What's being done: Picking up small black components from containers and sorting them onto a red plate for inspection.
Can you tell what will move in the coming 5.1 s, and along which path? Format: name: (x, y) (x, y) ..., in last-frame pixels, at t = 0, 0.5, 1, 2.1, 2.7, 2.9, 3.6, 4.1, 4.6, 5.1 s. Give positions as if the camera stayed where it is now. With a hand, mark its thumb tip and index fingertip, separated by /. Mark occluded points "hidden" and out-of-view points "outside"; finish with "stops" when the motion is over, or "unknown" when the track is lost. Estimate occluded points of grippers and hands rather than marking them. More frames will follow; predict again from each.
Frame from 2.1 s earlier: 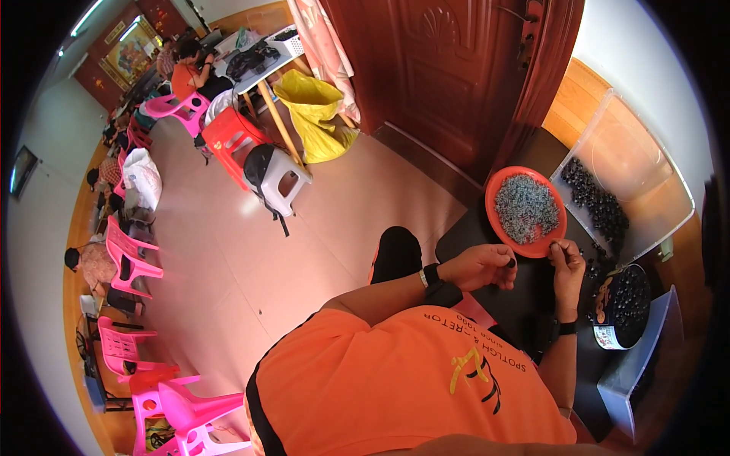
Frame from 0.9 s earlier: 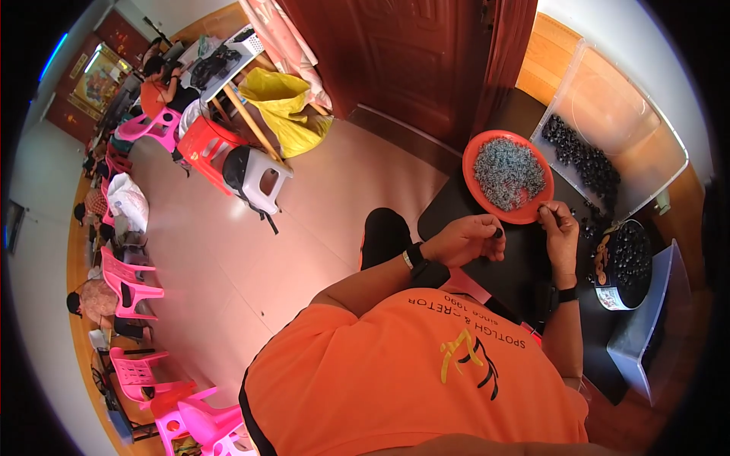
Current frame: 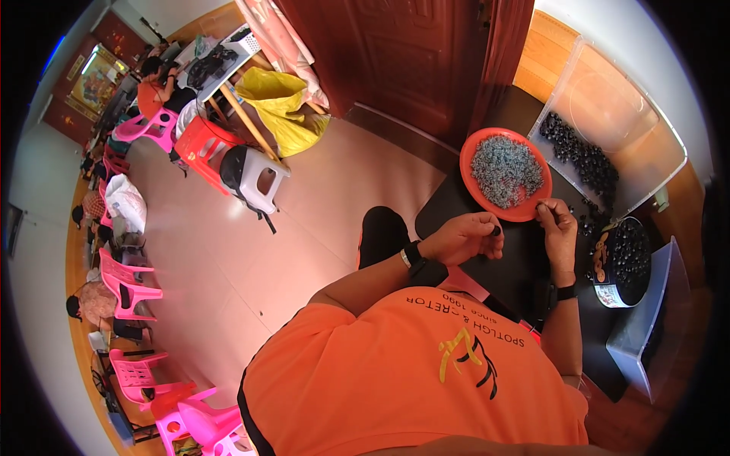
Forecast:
small black plastic component: (496, 231) (496, 231) (494, 231) (495, 230) (421, 100) (461, 177) (502, 230) (505, 223) (506, 233) (509, 240)
right hand: (542, 206)/(538, 203) (541, 205)/(537, 203) (540, 207)/(537, 204) (539, 206)/(536, 203) (683, 290)/(688, 279) (620, 264)/(624, 246) (516, 236)/(509, 225) (506, 241)/(509, 219) (515, 236)/(512, 222) (504, 255)/(516, 232)

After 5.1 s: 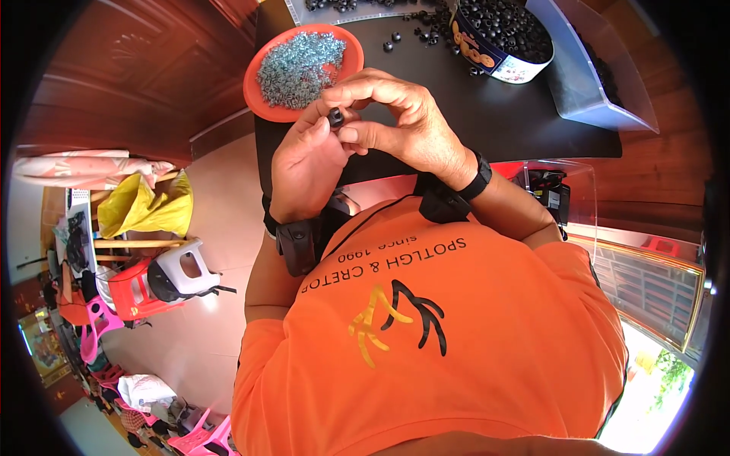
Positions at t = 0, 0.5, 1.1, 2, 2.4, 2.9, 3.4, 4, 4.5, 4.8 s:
left hand: (315, 119)/(344, 99) (320, 116)/(349, 103) (318, 122)/(345, 109) (321, 121)/(345, 115) (316, 118)/(342, 108) (317, 125)/(343, 119) (319, 125)/(343, 122) (315, 125)/(337, 121) stops
right hand: (346, 135)/(327, 105) (343, 128)/(325, 109) (350, 124)/(335, 115) (346, 119)/(334, 115) (342, 130)/(325, 120) (346, 122)/(333, 119) (346, 115)/(339, 117) (339, 122)/(334, 123) (338, 135)/(339, 116) (338, 138)/(336, 118)

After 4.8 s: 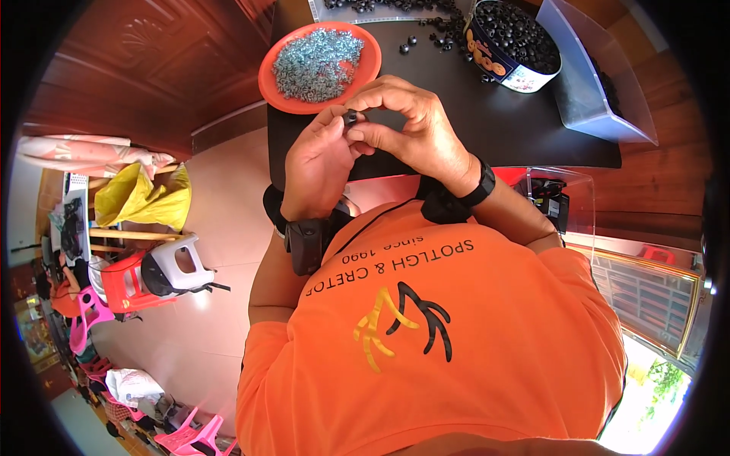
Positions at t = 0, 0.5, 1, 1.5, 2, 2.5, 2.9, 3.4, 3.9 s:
small black plastic component: (350, 117) (350, 117) (295, 114) (313, 109) (350, 109) (352, 113) (353, 116) (355, 123) (347, 128)
left hand: (334, 116)/(354, 114) (330, 115)/(355, 108) (288, 116)/(301, 117) (300, 112)/(320, 117) (332, 105)/(359, 110) unknown
right hand: (356, 132)/(357, 113) (365, 120)/(365, 100) outside (385, 69)/(369, 61) (358, 102)/(356, 103) (363, 91)/(363, 95) (360, 111)/(361, 107) (361, 119)/(366, 118) (418, 105)/(412, 83)

